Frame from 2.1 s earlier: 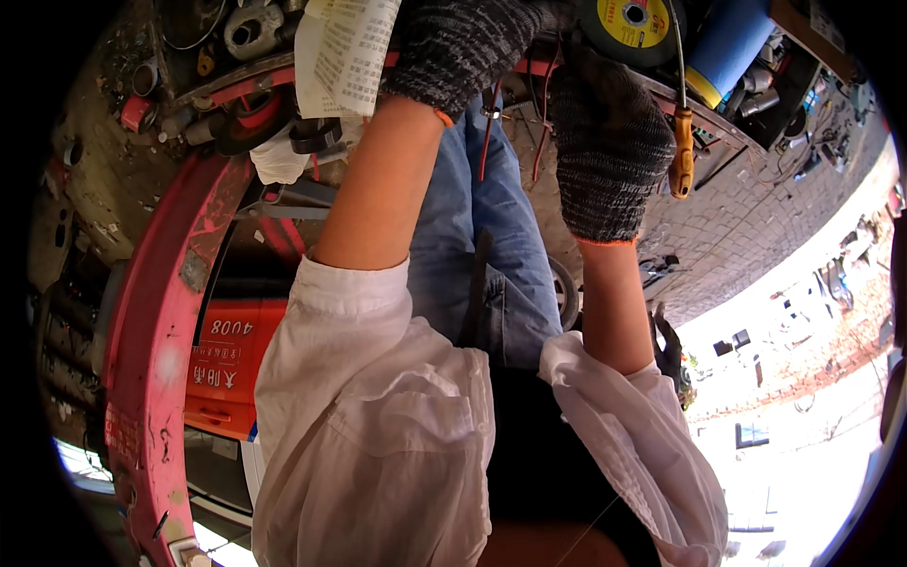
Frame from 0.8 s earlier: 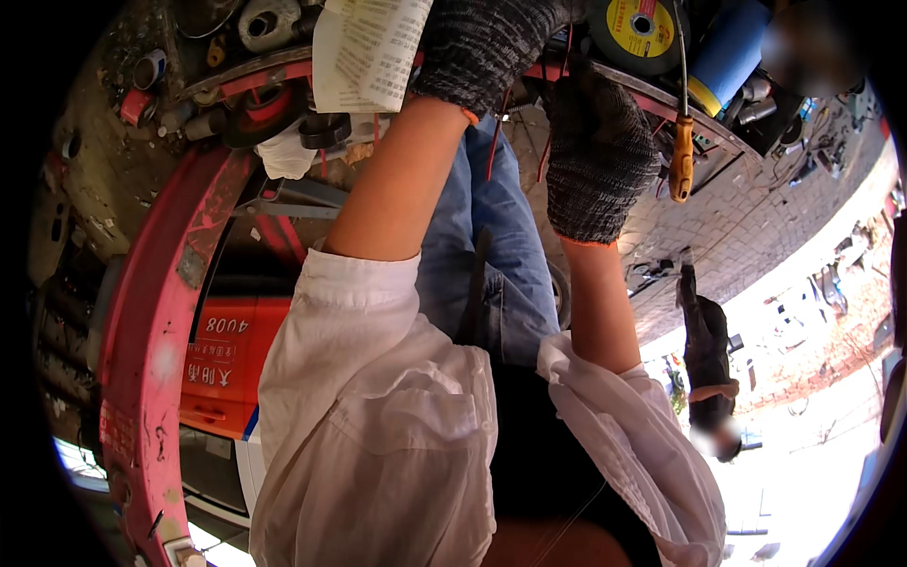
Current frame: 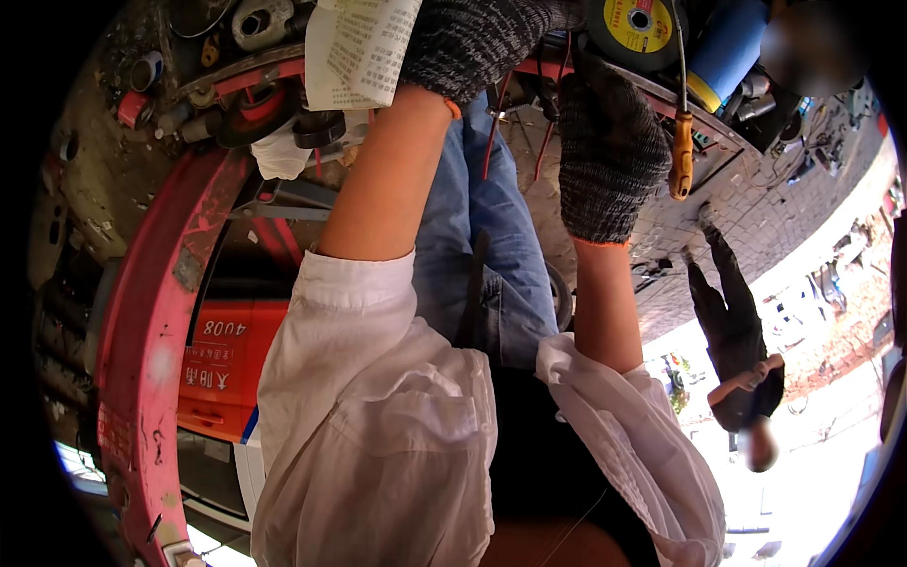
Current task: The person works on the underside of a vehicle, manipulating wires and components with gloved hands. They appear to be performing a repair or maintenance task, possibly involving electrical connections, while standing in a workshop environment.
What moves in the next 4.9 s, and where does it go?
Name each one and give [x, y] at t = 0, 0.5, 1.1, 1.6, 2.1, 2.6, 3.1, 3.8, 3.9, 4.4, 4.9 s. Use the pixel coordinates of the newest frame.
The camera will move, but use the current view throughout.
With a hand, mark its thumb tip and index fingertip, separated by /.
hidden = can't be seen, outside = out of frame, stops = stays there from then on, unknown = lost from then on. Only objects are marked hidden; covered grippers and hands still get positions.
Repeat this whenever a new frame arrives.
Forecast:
red and black wire lead with connectors: [568, 43] [570, 41] [568, 45] [566, 47] [566, 44] [565, 41] [556, 41] [559, 33] [563, 35] [586, 46] [582, 24]
left hand: [573, 14]/outside [570, 15]/outside [573, 19]/outside [576, 25]/[564, 0] [582, 9]/outside [576, 13]/outside [575, 10]/outside [577, 1]/outside [578, 2]/outside [583, 14]/outside [589, 42]/[586, 8]
right hand: [567, 89]/[580, 58] [566, 86]/[582, 54] [562, 88]/[577, 60] [561, 103]/[570, 76] [560, 81]/[577, 48] [558, 90]/[571, 66] [555, 91]/[568, 60] [560, 93]/[572, 65] [569, 92]/[584, 64] [577, 107]/[582, 84] [566, 91]/[576, 68]

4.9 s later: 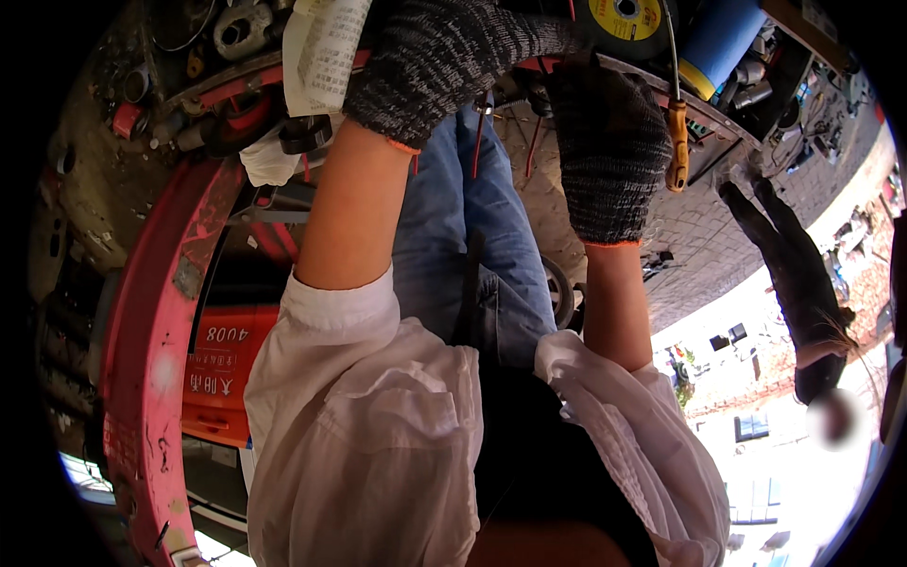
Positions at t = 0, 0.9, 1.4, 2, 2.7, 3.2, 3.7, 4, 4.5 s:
red and black wire lead with connectors: [571, 14] [543, 50] [541, 48] [544, 41] [546, 39] [545, 33] [543, 38] [549, 38] [553, 25]
left hand: [578, 31]/outside [548, 20]/outside [544, 18]/outside [550, 20]/[551, 1] [549, 20]/outside [547, 8]/outside [541, 15]/outside [546, 14]/outside outside
right hand: [558, 84]/[568, 60] [554, 89]/[570, 49] [548, 87]/[551, 54] [558, 86]/[559, 58] [556, 80]/[559, 55] [559, 69]/[561, 45] stops

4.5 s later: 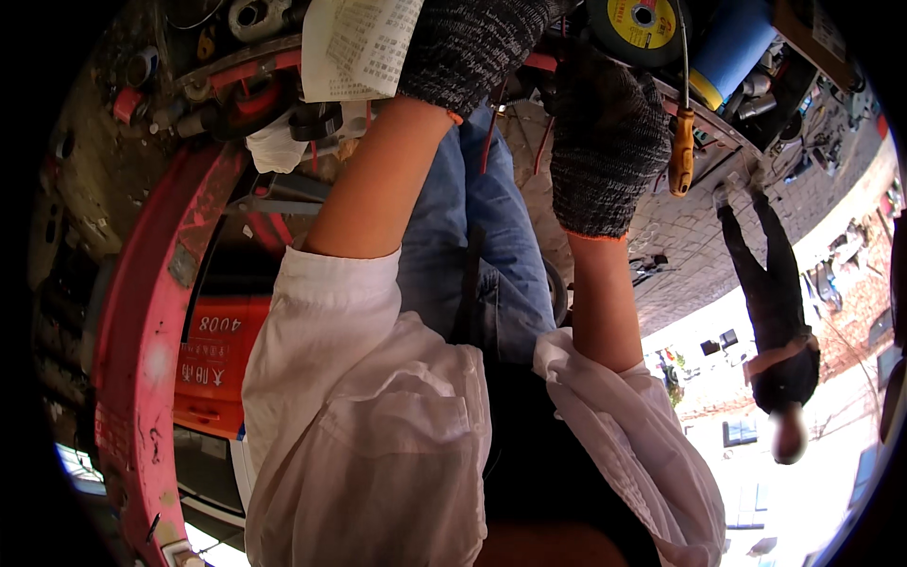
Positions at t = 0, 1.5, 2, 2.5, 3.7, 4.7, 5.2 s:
red and black wire lead with connectors: [563, 28] [572, 42] [571, 39] [567, 48] [570, 38] [570, 17] [567, 17]
left hand: [558, 1]/outside [576, 6]/outside [575, 14]/outside [580, 12]/outside [575, 21]/outside [568, 15]/outside [563, 13]/outside
right hand: [568, 75]/[572, 51] [580, 85]/[584, 56] [580, 72]/[581, 43] [582, 85]/[584, 54] [571, 82]/[578, 57] [567, 82]/[569, 55] [564, 93]/[569, 67]

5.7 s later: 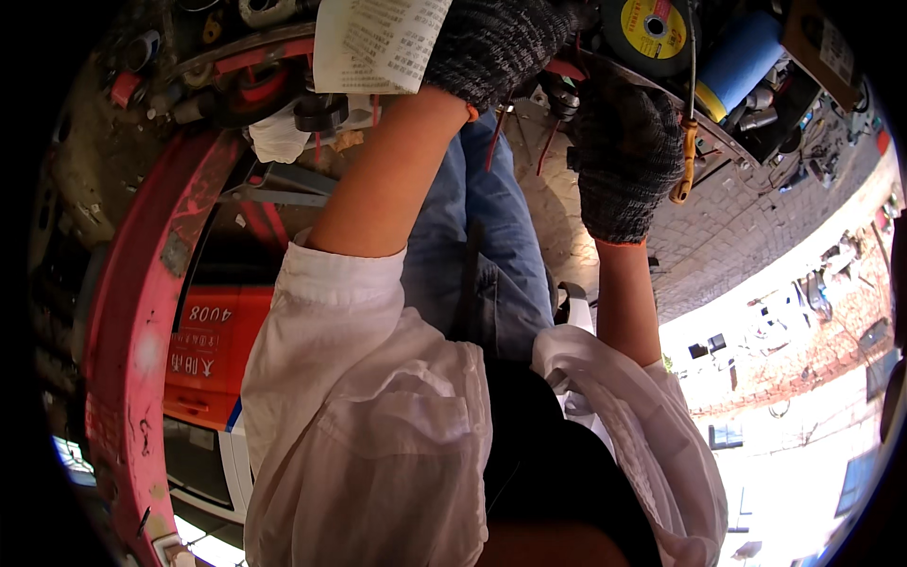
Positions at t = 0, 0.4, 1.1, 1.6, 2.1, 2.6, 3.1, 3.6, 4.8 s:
red and black wire lead with connectors: [578, 40] [579, 38] [585, 38] [589, 21] [583, 23] [579, 26] [580, 41] [573, 46] [571, 18]
left hand: [585, 13]/outside [584, 8]/outside [589, 13]/outside [588, 23]/outside [589, 10]/outside [590, 9]/outside [593, 9]/outside [610, 10]/outside outside
right hand: [590, 97]/[594, 66] [591, 91]/[593, 60] [592, 99]/[597, 71] [590, 97]/[597, 69] [589, 77]/[591, 51] [586, 83]/[593, 57] [607, 123]/[617, 89] [584, 103]/[592, 73] [548, 147]/[579, 105]

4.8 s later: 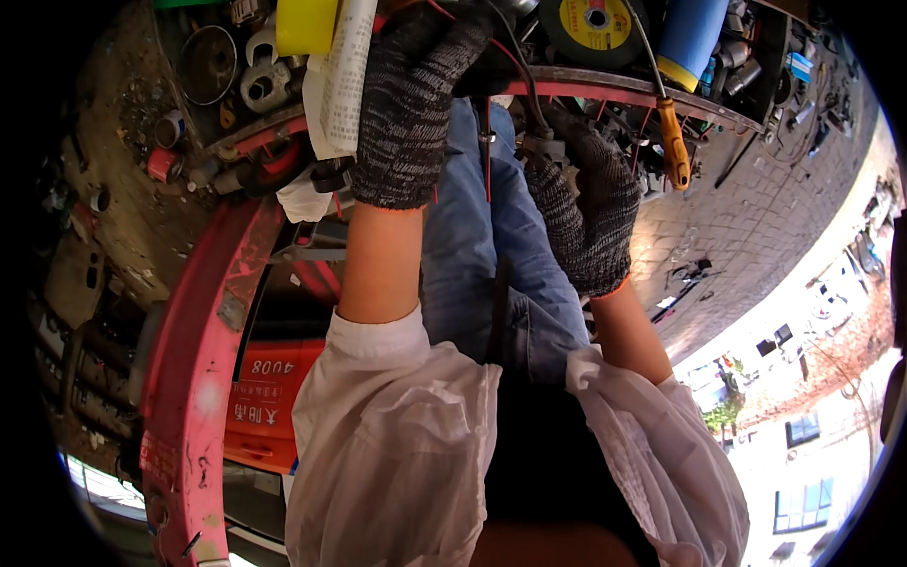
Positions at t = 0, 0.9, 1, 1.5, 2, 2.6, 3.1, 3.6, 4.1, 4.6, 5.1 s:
red and black wire lead with connectors: [499, 43] [504, 56] [505, 58] [500, 75] [505, 68] [506, 64] [500, 62] [493, 41] [489, 46] [469, 57] [485, 82]
left hand: [465, 25]/[478, 16] [508, 47]/[509, 28] [505, 45]/[505, 25] [509, 53]/[507, 27] [510, 44]/[513, 22] [516, 32]/[513, 23] [523, 23]/[520, 20] [531, 40]/[529, 30] [502, 61]/[503, 29] [473, 68]/[478, 30] [522, 92]/[529, 48]
right hand: [517, 167]/[541, 120] [553, 169]/[558, 123] [542, 175]/[558, 123] [528, 183]/[558, 128] [535, 182]/[564, 126] [577, 172]/[560, 137] [592, 160]/[568, 129] [574, 133]/[577, 109] [543, 149]/[548, 118] [595, 159]/[590, 131] [606, 184]/[621, 150]

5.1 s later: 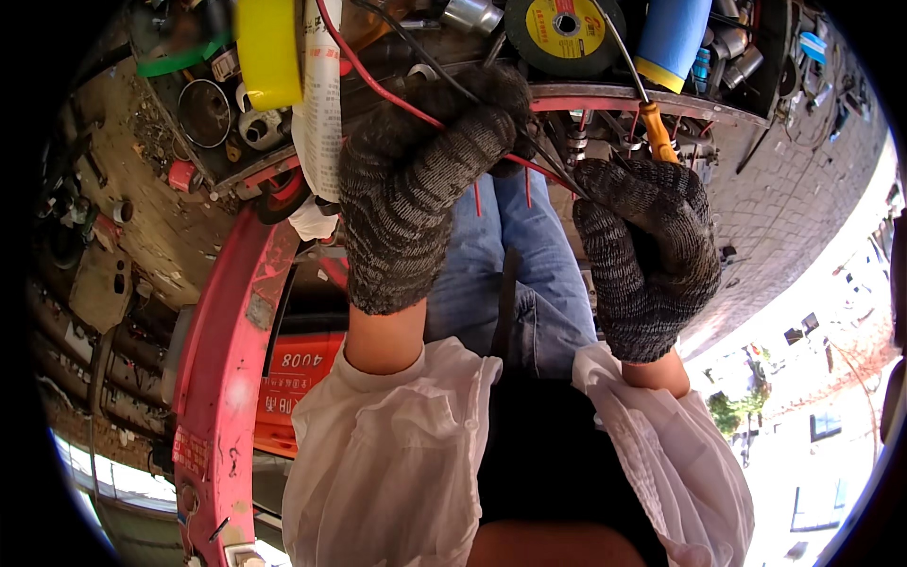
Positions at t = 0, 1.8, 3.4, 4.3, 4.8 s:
red and black wire lead with connectors: [445, 122] [439, 110] [469, 93] stops
left hand: [480, 129]/[488, 78] [495, 135]/[479, 93] [477, 60]/[473, 39] [474, 53]/[470, 39] [475, 49]/[474, 37]
right hand: [574, 208]/[584, 175] [540, 282]/[536, 251] [537, 143]/[537, 101] [505, 130]/[504, 95] [506, 124]/[501, 89]

